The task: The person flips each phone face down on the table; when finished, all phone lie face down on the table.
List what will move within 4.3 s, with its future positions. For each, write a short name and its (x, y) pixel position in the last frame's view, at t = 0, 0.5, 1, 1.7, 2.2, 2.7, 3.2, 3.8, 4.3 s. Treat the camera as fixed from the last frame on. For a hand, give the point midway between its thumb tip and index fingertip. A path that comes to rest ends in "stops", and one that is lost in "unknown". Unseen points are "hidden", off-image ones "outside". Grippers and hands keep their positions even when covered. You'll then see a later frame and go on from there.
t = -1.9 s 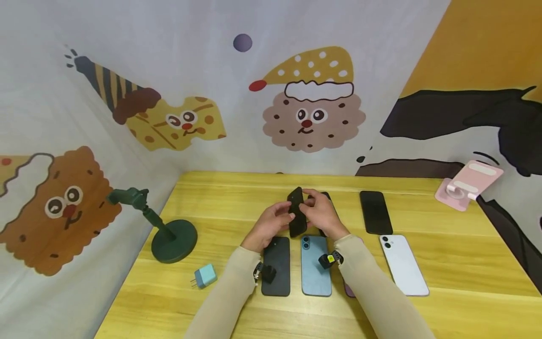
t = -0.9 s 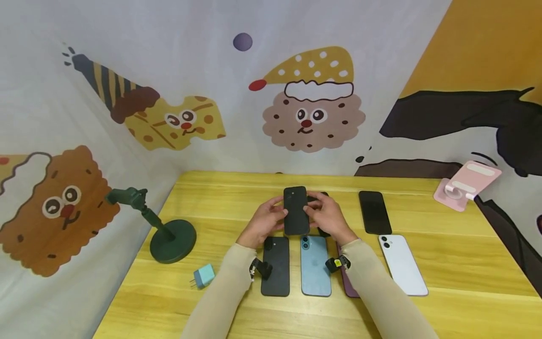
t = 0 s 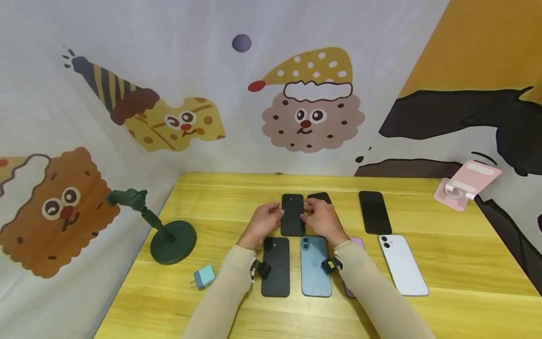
left hand: (283, 206) (286, 206) (304, 206) (316, 206) (315, 202) (323, 204) (333, 205) (322, 203) (319, 201)
right hand: (304, 208) (308, 207) (326, 203) (334, 205) (329, 206) (328, 202) (331, 195) (336, 194) (337, 195)

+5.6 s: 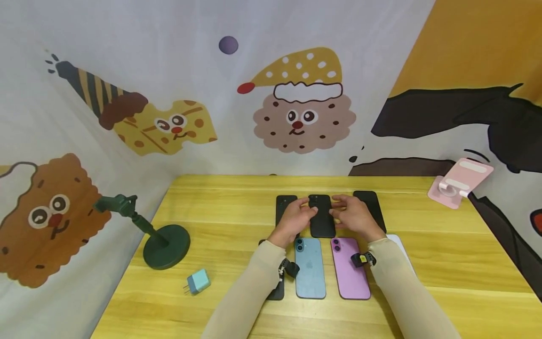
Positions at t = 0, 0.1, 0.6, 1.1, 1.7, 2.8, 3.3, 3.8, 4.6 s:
left hand: (315, 203) (316, 203) (330, 202) (349, 205) (361, 212) (358, 209) (369, 212) (370, 212) (360, 201)
right hand: (332, 205) (333, 205) (341, 202) (368, 197) (377, 200) (368, 202) (366, 194) (377, 193) (378, 190)

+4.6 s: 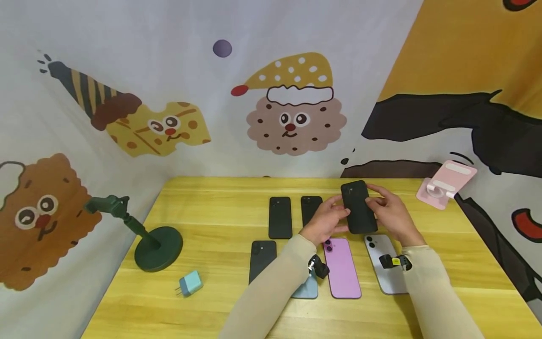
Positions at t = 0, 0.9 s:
right hand: (369, 191) (364, 204)

